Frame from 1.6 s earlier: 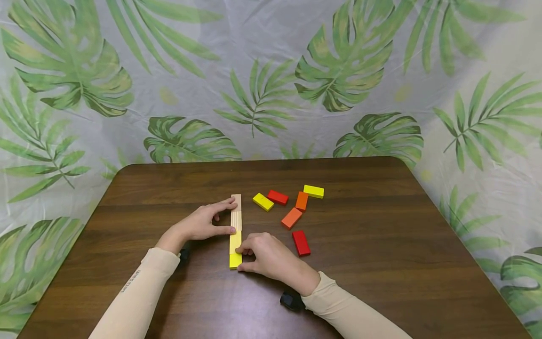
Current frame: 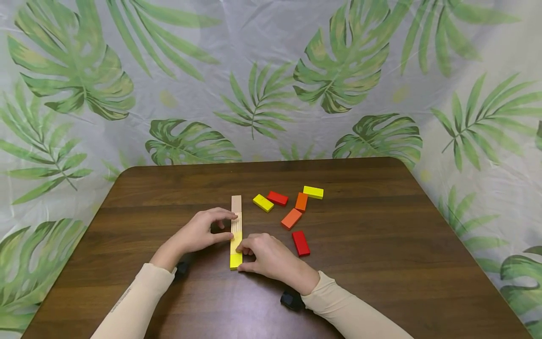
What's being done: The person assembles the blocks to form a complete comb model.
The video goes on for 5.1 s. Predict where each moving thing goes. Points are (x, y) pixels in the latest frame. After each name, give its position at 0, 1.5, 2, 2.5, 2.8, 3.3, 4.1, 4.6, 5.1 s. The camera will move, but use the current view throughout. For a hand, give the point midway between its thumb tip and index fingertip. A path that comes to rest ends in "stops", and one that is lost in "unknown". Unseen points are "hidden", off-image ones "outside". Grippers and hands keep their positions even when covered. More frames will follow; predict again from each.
left hand: (239, 227) (233, 255) (234, 255) (234, 254) (234, 251) stops
right hand: (243, 260) (242, 260) (257, 248) (288, 235) (302, 227) (310, 232) (308, 238) stops

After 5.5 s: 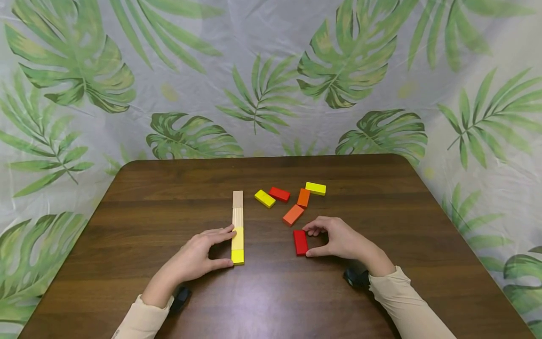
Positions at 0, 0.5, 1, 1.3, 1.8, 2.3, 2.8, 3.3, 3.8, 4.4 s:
red rectangular block: (300, 242) (296, 250) (288, 252) (284, 253) (272, 254) (259, 262) (250, 269) (243, 272) stops
right hand: (308, 242) (303, 248) (296, 250) (291, 251) (281, 253) (268, 260) (259, 267) (252, 270) stops

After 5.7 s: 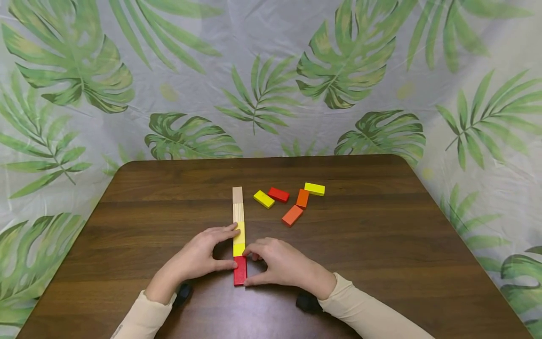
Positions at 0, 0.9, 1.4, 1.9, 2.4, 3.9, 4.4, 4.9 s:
yellow rectangular block: (264, 199) (264, 199) (264, 199) (263, 199) (263, 201) (264, 210) (269, 216) (277, 224)
right hand: (249, 269) (273, 212) (271, 198) (268, 198) (267, 201) (272, 211) (277, 217) (285, 226)

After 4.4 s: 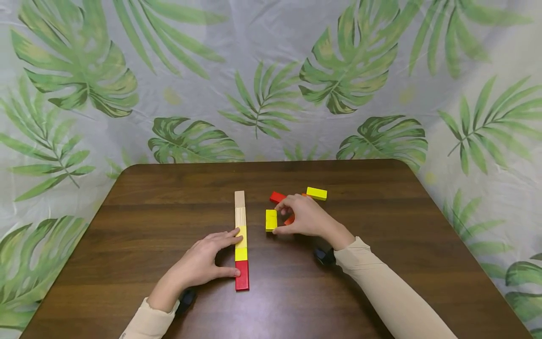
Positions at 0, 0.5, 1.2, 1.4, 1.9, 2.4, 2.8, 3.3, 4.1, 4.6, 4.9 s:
yellow rectangular block: (271, 220) (279, 228) (276, 248) (274, 258) (267, 280) (259, 297) (256, 304) (250, 305) (244, 307) stops
right hand: (279, 221) (287, 230) (284, 250) (282, 259) (275, 279) (267, 297) (264, 303) (260, 305) (253, 307) stops

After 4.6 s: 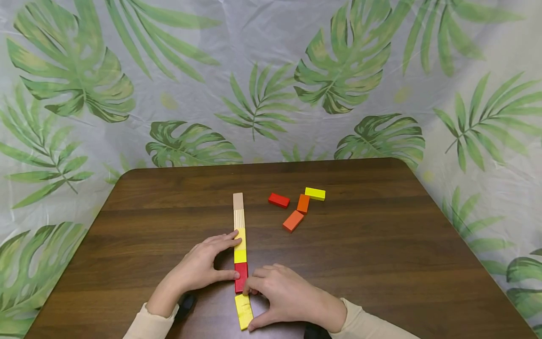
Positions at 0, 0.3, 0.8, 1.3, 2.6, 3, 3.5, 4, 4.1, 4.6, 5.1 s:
left hand: (245, 256) (245, 256) (245, 256) (245, 256) (241, 248) (234, 224) (235, 200) (239, 197) stops
right hand: (251, 311) (251, 311) (247, 308) (247, 307) (253, 297) (267, 256) (284, 219) (289, 205) (289, 204) (287, 203) (286, 201)

